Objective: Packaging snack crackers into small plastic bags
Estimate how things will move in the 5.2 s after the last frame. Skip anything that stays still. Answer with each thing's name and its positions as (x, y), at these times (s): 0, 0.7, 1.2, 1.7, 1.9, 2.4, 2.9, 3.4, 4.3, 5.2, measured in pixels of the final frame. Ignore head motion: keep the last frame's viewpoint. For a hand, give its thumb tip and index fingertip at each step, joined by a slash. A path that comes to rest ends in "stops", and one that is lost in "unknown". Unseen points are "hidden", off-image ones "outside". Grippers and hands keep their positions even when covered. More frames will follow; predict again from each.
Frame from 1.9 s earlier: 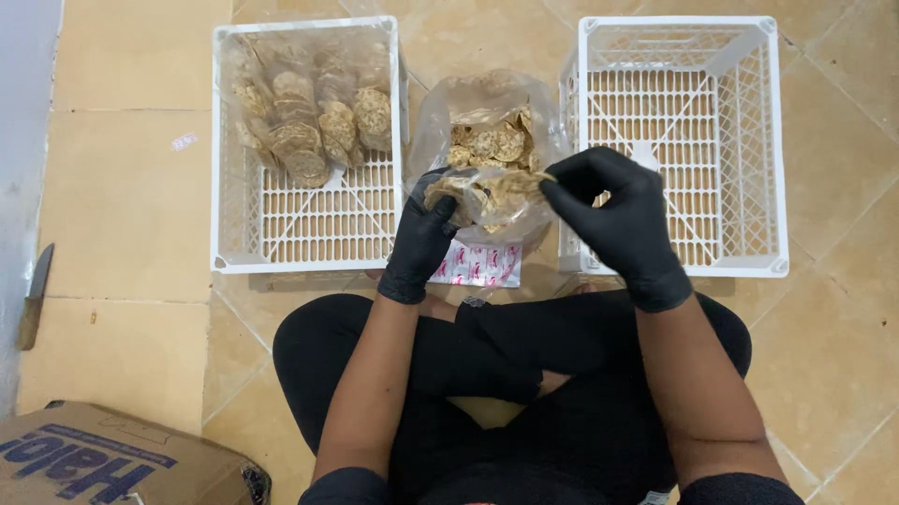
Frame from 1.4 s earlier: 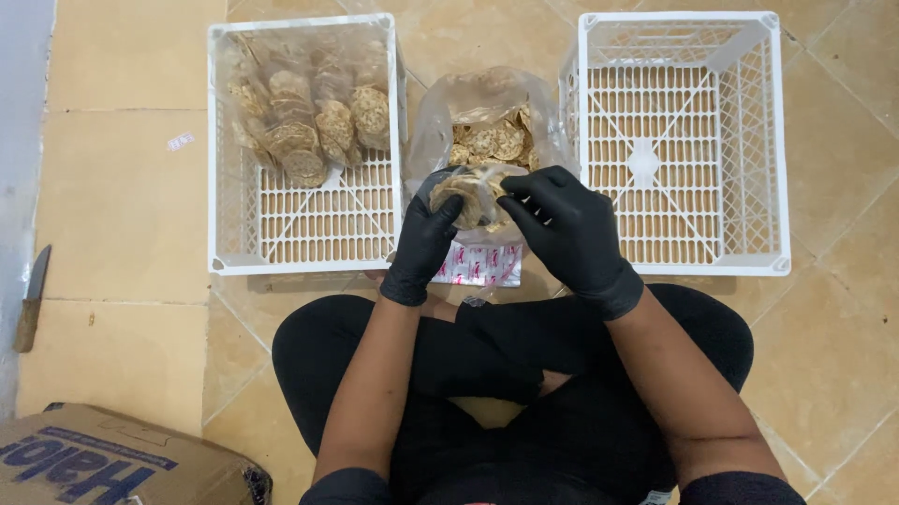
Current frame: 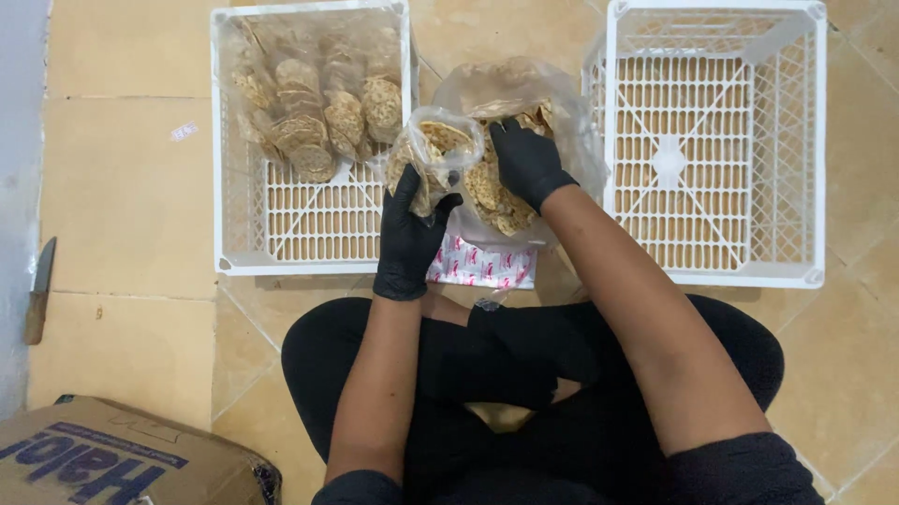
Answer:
small clear bag of crackers: (430, 159) (460, 171) (489, 206) (488, 206) (495, 219) (506, 227) (503, 221) (502, 217) (473, 186) (476, 179)
round golden cracker: hidden hidden (563, 184) (534, 203) (534, 215) hidden hidden hidden hidden hidden
left hand: (458, 199)/(419, 164) (474, 211)/(452, 179) (480, 203)/(467, 175) (481, 194)/(472, 175) (482, 196)/(472, 175) (482, 204)/(474, 174) (495, 215)/(485, 177) (495, 214)/(488, 178) (448, 188)/(448, 164) (449, 181)/(442, 155)
right hand: (505, 155)/(494, 129) (525, 173)/(528, 166) (580, 192)/(597, 174) (531, 225)/(544, 206) (545, 226)/(540, 162) (552, 211)/(572, 202) (557, 222)/(570, 205) (554, 204)/(556, 198) (585, 144)/(582, 129) (549, 179)/(550, 164)

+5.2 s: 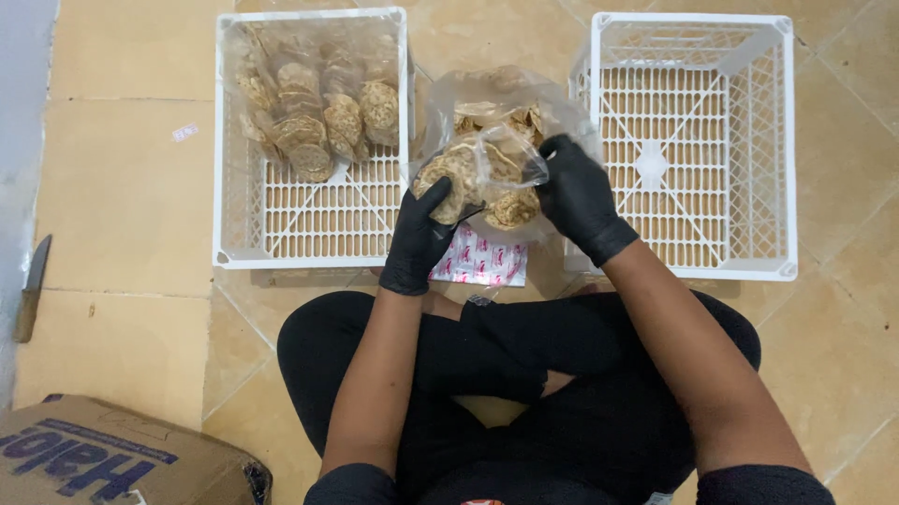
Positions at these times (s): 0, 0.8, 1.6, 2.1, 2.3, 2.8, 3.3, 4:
small clear bag of crackers: (471, 174) (471, 181) (493, 205) (502, 207) (501, 209) (507, 217) (500, 207) (451, 165)
round cracker with white patch: hidden (554, 148) (535, 189) (542, 189) (533, 191) (535, 201) (527, 189) (481, 147)
left hand: (445, 175)/(438, 151) (456, 177)/(433, 146) (486, 215)/(478, 164) (497, 226)/(489, 177) (493, 226)/(487, 180) (491, 239)/(492, 201) (498, 235)/(491, 183) (457, 194)/(443, 160)
right hand: (539, 178)/(539, 163) (574, 162)/(596, 141) (545, 203)/(560, 161) (560, 196)/(583, 189) (557, 202)/(563, 175) (569, 200)/(577, 181) (559, 191)/(577, 177) (524, 195)/(525, 191)

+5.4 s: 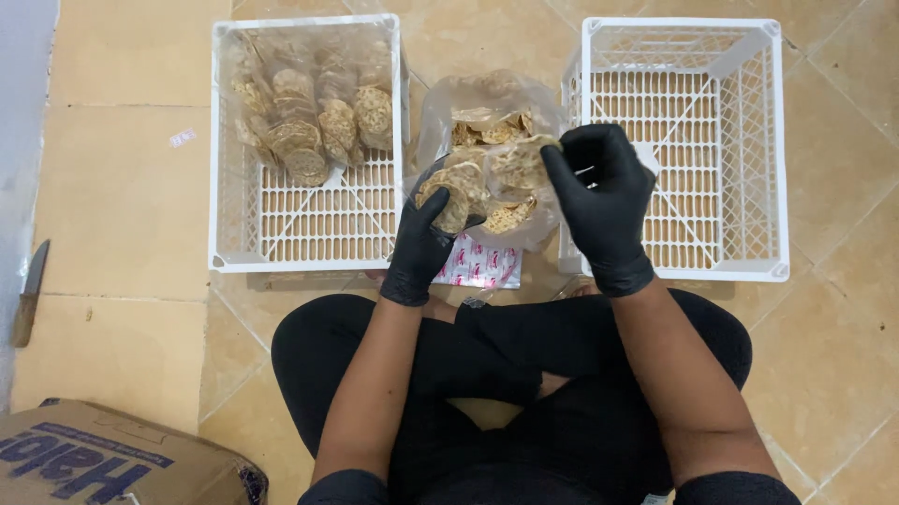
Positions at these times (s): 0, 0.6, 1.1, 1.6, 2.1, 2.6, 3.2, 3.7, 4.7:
small clear bag of crackers: (468, 187) (475, 194) (484, 184) (480, 182) (495, 233) (501, 245) (483, 276) (483, 242) (488, 270)
round golden cracker: (524, 161) (524, 197) (513, 193) (510, 202) (524, 235) hidden hidden hidden hidden
left hand: (442, 186)/(437, 158) (448, 180)/(445, 154) (492, 200)/(480, 205) (484, 206)/(479, 222) (514, 266)/(498, 183) (517, 258)/(511, 222) (518, 274)/(517, 250) (508, 228)/(493, 214) (516, 264)/(509, 242)
right hand: (546, 147)/(570, 140) (525, 199)/(532, 172) (516, 201)/(527, 183) (508, 213)/(520, 195) (527, 244)/(532, 221) (513, 242)/(512, 214) (506, 256)/(500, 234) (521, 203)/(524, 164) (522, 219)/(509, 184)

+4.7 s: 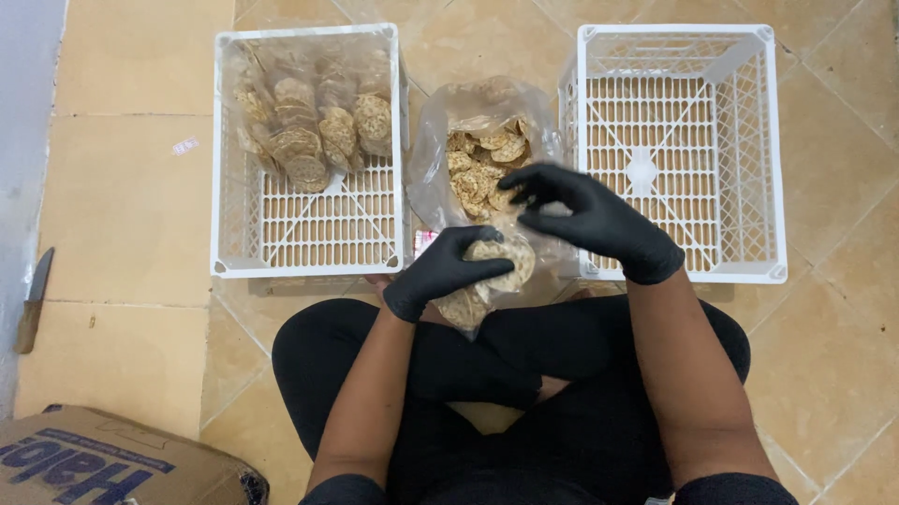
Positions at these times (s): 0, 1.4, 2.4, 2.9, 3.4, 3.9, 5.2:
small clear bag of crackers: (485, 274) (491, 249) (484, 242) (485, 218) (489, 214) (511, 224) (440, 224)
left hand: (512, 268)/(505, 246) (508, 242)/(496, 224) (493, 217)/(493, 196) (461, 199)/(454, 200) (459, 188)/(455, 185) (489, 183)/(488, 176) (453, 269)/(456, 228)
right hand: (516, 222)/(503, 188) (513, 201)/(508, 189) (517, 201)/(515, 194) (509, 183)/(513, 176) (516, 169)/(509, 173) (556, 165)/(538, 165) (430, 160)/(457, 163)

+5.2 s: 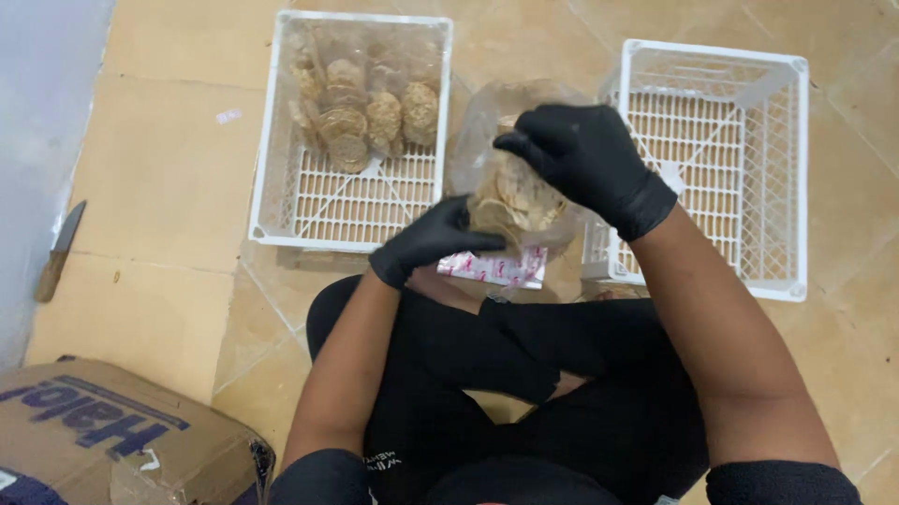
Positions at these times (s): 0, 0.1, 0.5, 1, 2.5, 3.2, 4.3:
small clear bag of crackers: (508, 196) (475, 178) (376, 120) (402, 134) (417, 142) stops
empty small clear plastic bag: hidden hidden hidden hidden hidden (522, 269) (557, 263)
left hand: (503, 248)/(507, 210) (466, 221)/(470, 201) (346, 152)/(324, 134) (404, 153)/(409, 165) (500, 212)/(488, 217) (527, 249)/(519, 255) (536, 262)/(506, 254)
right hand: (505, 136)/(528, 142) (472, 124)/(487, 124) (394, 93)/(383, 97) (401, 105)/(394, 111) (555, 144)/(554, 142) (529, 282)/(539, 276) (573, 246)/(581, 245)

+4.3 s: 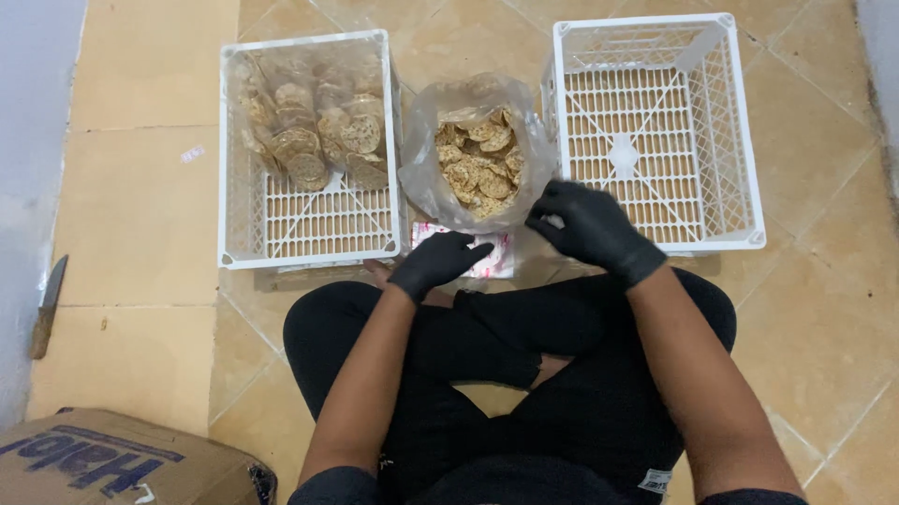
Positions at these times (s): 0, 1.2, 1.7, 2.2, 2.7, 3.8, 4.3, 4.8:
empty small clear plastic bag: (517, 244) (518, 201) (518, 205) (523, 228) (526, 227) (492, 150) (491, 157) (488, 168)
left hand: (498, 246)/(473, 244) (495, 224)/(488, 223) (492, 211)/(492, 213) (511, 219)/(498, 187) (481, 204)/(479, 174) (503, 190)/(490, 192) (472, 185)/(472, 184) (477, 184)/(468, 184)
right hand: (529, 224)/(537, 223) (534, 187)/(533, 153) (534, 184)/(538, 169) (514, 185)/(515, 181) (519, 185)/(517, 182) (500, 173)/(500, 164) (495, 193)/(494, 161) (505, 173)/(517, 166)

